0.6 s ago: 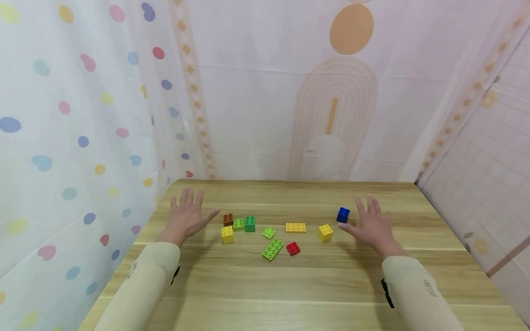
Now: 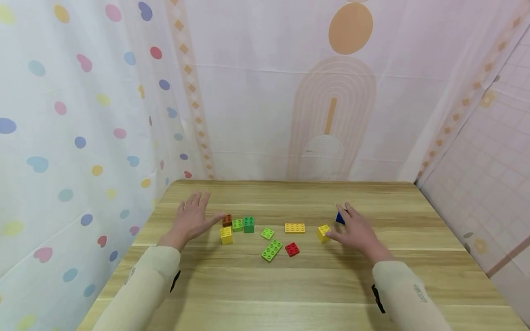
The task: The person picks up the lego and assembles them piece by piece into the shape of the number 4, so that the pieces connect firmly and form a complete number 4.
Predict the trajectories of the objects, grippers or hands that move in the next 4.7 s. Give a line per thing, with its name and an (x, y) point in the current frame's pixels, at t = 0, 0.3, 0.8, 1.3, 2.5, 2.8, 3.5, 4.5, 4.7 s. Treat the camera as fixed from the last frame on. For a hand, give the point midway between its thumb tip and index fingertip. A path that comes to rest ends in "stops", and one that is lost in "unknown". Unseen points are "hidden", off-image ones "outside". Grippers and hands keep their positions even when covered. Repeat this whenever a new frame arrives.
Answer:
yellow square brick: (226, 235) (226, 235) (226, 235) (227, 235) (233, 226) (251, 218) (296, 221) (309, 228) (308, 228)
yellow square brick: (324, 234) (324, 234) (324, 234) (324, 232) (318, 236) (315, 236) (308, 238) stops
left hand: (205, 203) (207, 207) (210, 216) (213, 228) (222, 223) (240, 217) (284, 220) (297, 227) (297, 228)
right hand: (319, 218) (314, 224) (312, 228) (312, 228) (305, 234) (301, 236) (295, 237) stops

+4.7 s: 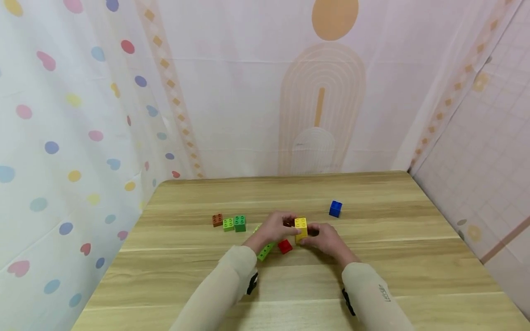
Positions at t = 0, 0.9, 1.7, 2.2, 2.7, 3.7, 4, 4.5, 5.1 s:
long lime green plate: (265, 252) (265, 252) (265, 252) (265, 252) (265, 248) (267, 226) (275, 216) (287, 215) (295, 221)
left hand: (289, 226) (291, 227) (276, 224) (248, 239) (254, 249) (255, 228) (265, 217) (275, 216) (283, 223)

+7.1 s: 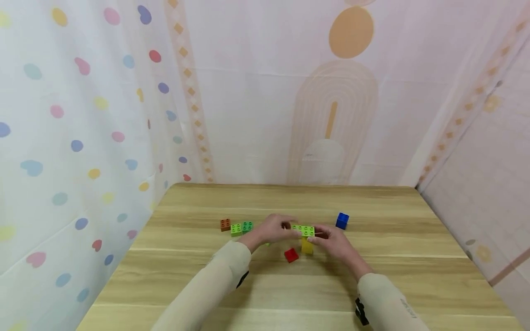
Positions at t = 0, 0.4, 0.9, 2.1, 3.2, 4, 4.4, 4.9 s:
long yellow plate: (291, 233) (291, 233) (291, 233) (286, 216) (288, 220) (293, 227) stops
left hand: (287, 223) (268, 210) (278, 224) (272, 218) (273, 221) (277, 227) stops

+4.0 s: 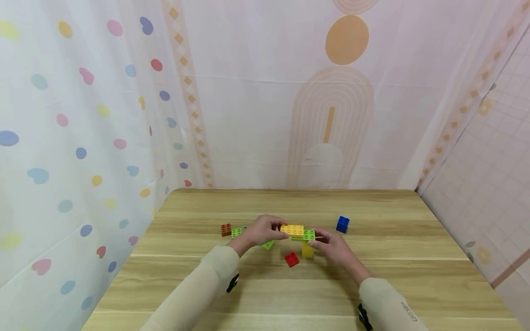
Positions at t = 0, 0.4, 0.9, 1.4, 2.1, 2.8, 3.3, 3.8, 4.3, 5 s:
red square plate: (291, 259) (291, 259) (291, 259) (291, 259) (291, 259) (291, 259) (292, 259) (290, 259) (282, 253) (278, 238)
left hand: (278, 230) (278, 231) (278, 234) (277, 234) (265, 227) (271, 252) (278, 258) (279, 259) (271, 254) (266, 237)

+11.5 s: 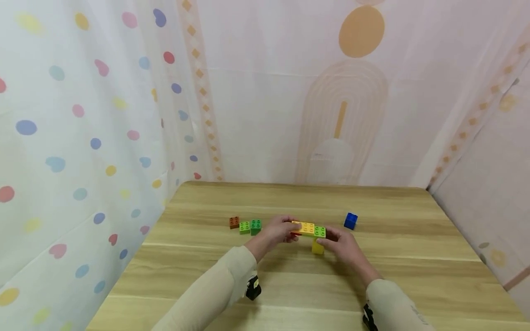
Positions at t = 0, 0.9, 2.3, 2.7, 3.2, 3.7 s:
left hand: (289, 224) (289, 222) (275, 214) (253, 222) (257, 236) (264, 238)

